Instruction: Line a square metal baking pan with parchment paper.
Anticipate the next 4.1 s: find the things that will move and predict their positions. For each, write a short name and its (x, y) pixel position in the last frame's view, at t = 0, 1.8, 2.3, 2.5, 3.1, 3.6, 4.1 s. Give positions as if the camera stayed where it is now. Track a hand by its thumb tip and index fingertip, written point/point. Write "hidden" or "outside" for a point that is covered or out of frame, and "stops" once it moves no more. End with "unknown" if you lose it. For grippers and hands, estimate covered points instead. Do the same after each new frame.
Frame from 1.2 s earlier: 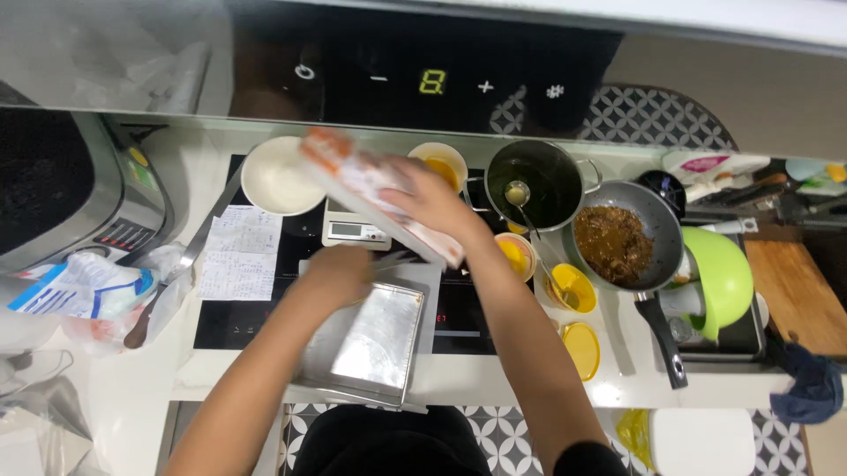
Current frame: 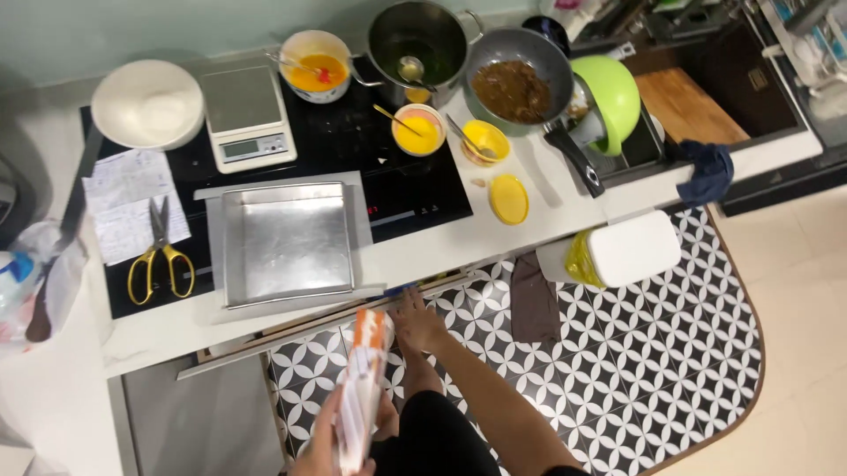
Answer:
orange and white parchment paper box: (361, 389) (470, 313) hidden hidden hidden hidden hidden
kitchen drawer with gray front: (337, 325) (358, 384) hidden hidden hidden hidden hidden
square metal baking pan: (288, 243) (288, 243) (288, 243) (261, 259) (315, 255) stops
white parchment paper sheet: (286, 241) (286, 241) (286, 241) (249, 260) (298, 258) stops
left hand: (361, 442)/(339, 390) (466, 361)/(454, 354) (240, 336)/(279, 332) (204, 328)/(252, 316) (235, 281)/(240, 280) (235, 263)/(210, 252) (246, 285)/(205, 257)
right hand: (402, 331)/(392, 310) (440, 396)/(436, 384) (291, 231)/(291, 221) (252, 209)/(247, 179) (334, 228)/(351, 224) (350, 227)/(363, 228) (374, 227)/(365, 218)

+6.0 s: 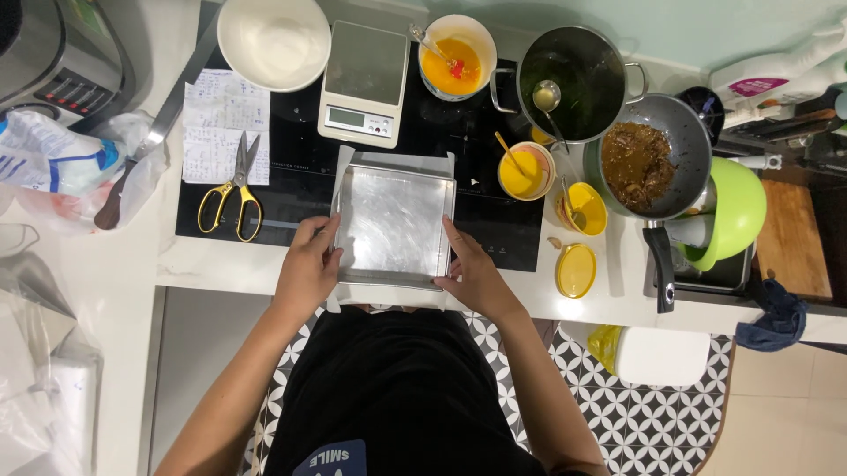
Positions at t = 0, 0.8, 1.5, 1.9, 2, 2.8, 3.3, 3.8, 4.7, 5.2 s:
gold-handled scissors: (236, 190) (236, 190) (236, 190) (236, 190) (236, 190) (236, 190) (236, 190) (236, 190) (236, 190) (227, 210)
square metal baking pan: (393, 225) (393, 229) (388, 229) (390, 229) (389, 228) (389, 231) (389, 235) (386, 242) (379, 271) (379, 271)
white parchment paper sheet: (393, 229) (393, 228) (388, 228) (391, 229) (389, 227) (391, 231) (390, 234) (388, 241) (368, 270) (368, 270)
left hand: (341, 253)/(340, 218) (342, 262)/(339, 215) (337, 257)/(336, 215) (336, 256)/(334, 215) (337, 257)/(334, 215) (338, 271)/(334, 218) (337, 273)/(334, 220) (333, 281)/(332, 228) (309, 279)/(305, 240) (225, 250)/(182, 196)
right hand: (435, 282)/(445, 216) (444, 246)/(458, 223) (452, 238)/(453, 229) (455, 243)/(454, 229) (445, 248)/(451, 226) (431, 289)/(449, 229) (431, 306)/(447, 232) (430, 311)/(444, 240) (415, 340)/(432, 272) (362, 411)/(360, 397)

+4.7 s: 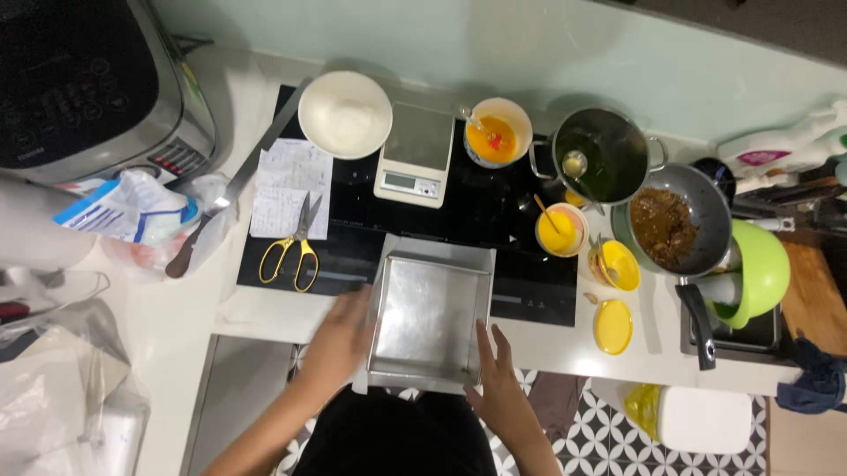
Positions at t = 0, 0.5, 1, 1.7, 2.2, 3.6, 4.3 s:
gold-handled scissors: (295, 246) (290, 261) (348, 472) (371, 428) (369, 429) (406, 460) (460, 433)
left hand: (363, 326)/(362, 289) (284, 298)/(256, 247) (363, 470)/(362, 448) (378, 434)/(384, 416) (382, 429)/(386, 415) (422, 461)/(420, 443) (470, 441)/(472, 422)
right hand: (463, 390)/(481, 320) (408, 467)/(406, 452) (383, 383)/(380, 380) (383, 377)/(378, 380) (381, 380)/(375, 384) (461, 386)/(455, 387) (473, 391)/(470, 394)

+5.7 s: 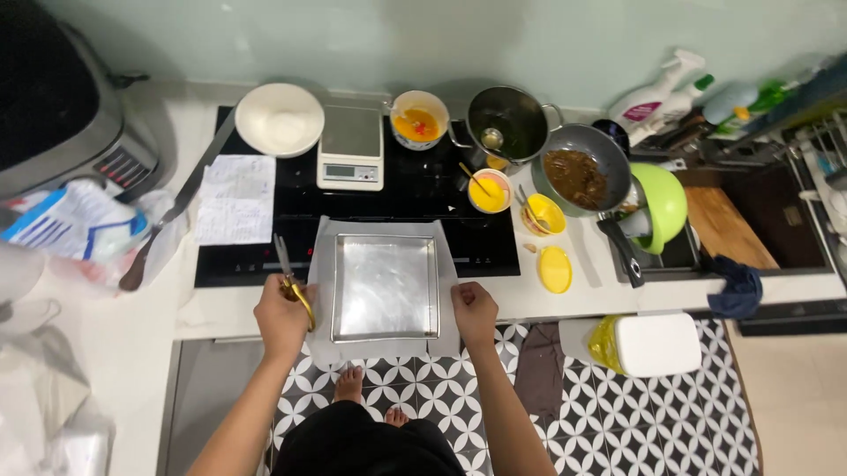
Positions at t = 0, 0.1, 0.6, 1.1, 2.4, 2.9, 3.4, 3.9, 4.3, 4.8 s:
gold-handled scissors: (291, 283) (293, 281) (331, 249) (416, 236) (356, 440) (358, 400) (359, 395) (357, 400) (420, 403) (441, 390)
white parchment paper sheet: (384, 291) (385, 292) (379, 298) (385, 294) (395, 280) stops
left hand: (315, 284)/(296, 286) (321, 284)/(303, 287) (341, 261)/(328, 254) (407, 241)/(419, 226) (368, 442)/(364, 429) (370, 397)/(369, 393) (371, 392)/(367, 383) (369, 395)/(369, 391) (434, 405)/(430, 398) (452, 389)/(452, 382)
right hand: (455, 288)/(458, 290) (452, 289)/(455, 291) (440, 317)/(437, 319) (394, 332)/(379, 336) (377, 358)/(376, 358) (356, 356)/(357, 356) (359, 354)/(360, 353) (361, 351)/(361, 352) (436, 338)/(435, 343) (444, 346)/(441, 349)

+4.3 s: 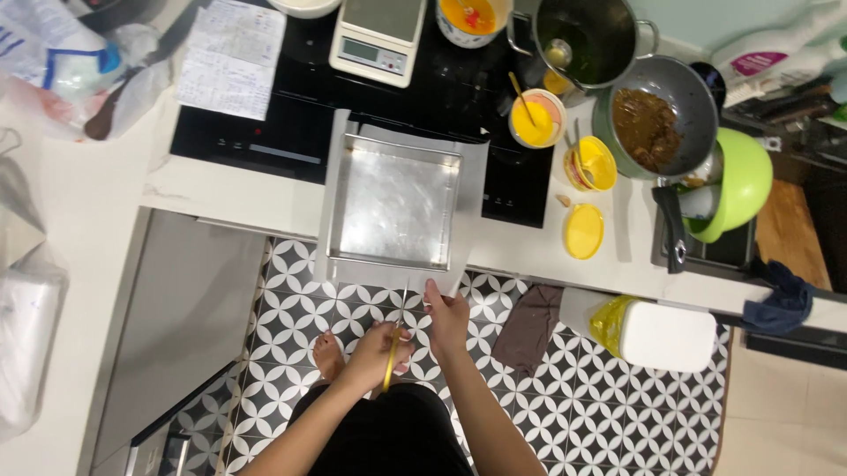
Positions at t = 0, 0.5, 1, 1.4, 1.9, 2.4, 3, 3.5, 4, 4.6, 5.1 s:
gold-handled scissors: (397, 341) (423, 335) (419, 335) (399, 347) (251, 160) (236, 156) stops
square metal baking pan: (396, 202) (396, 202) (396, 202) (396, 202) (396, 202) (399, 207) (397, 179) hidden hidden hidden hidden
white parchment paper sheet: (400, 206) (394, 210) (397, 212) (391, 213) (391, 213) (390, 206) (201, 79) (333, 129) (403, 174) stops
left hand: (410, 347)/(409, 339) (433, 336)/(435, 329) (428, 339)/(431, 332) (400, 362)/(394, 348) (249, 189)/(230, 148) (337, 214)/(316, 185) (175, 78)/(161, 56) (249, 111)/(250, 105) (332, 137)/(325, 145) (329, 120)/(326, 134) (358, 110)/(356, 111)
right hand: (429, 282)/(427, 287) (435, 293)/(432, 294) (433, 296)/(429, 301) (449, 285)/(447, 288) (452, 245)/(469, 231) (447, 225)/(453, 212) (446, 199)/(450, 193) (438, 146)/(440, 143) (449, 117)/(465, 90) (436, 143)/(438, 138) (439, 138)/(437, 133)

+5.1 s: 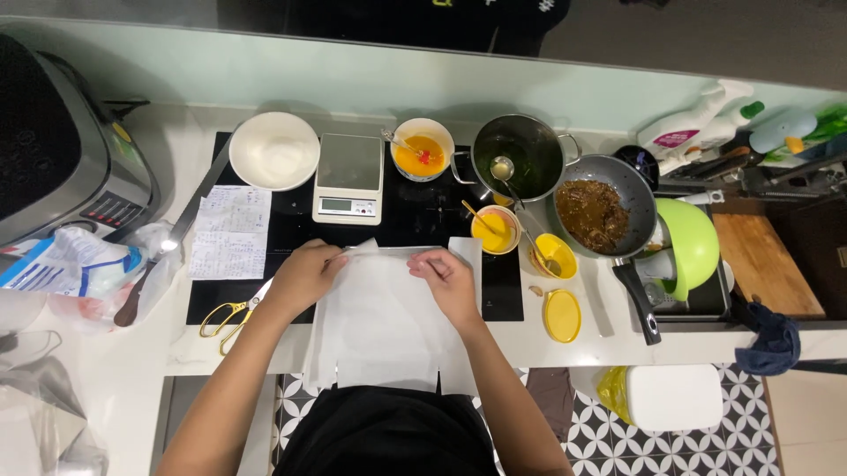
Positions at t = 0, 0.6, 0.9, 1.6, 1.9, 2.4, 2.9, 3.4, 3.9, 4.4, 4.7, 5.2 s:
white parchment paper sheet: (390, 317) (394, 315) (400, 318) (397, 312) (410, 299) (398, 298) stops
left hand: (347, 260)/(345, 258) (347, 256)/(360, 249) (356, 265)/(371, 256) (356, 253)/(365, 243) (360, 252)/(365, 242) (347, 333)/(369, 321) (325, 341)/(327, 337) (319, 350)/(344, 352) (346, 344)/(362, 337) (351, 367)/(354, 354) (359, 366)/(360, 338) (367, 381)/(368, 350)
right hand: (421, 264)/(418, 260) (458, 268)/(486, 242) (458, 281)/(445, 256) (417, 269)/(416, 236) (364, 364)/(363, 322) (379, 384)/(365, 328) (387, 369)/(371, 347) (396, 332)/(394, 331) (385, 337)/(375, 320) (377, 355)/(371, 335) (378, 339)/(372, 337) (438, 267)/(452, 228)

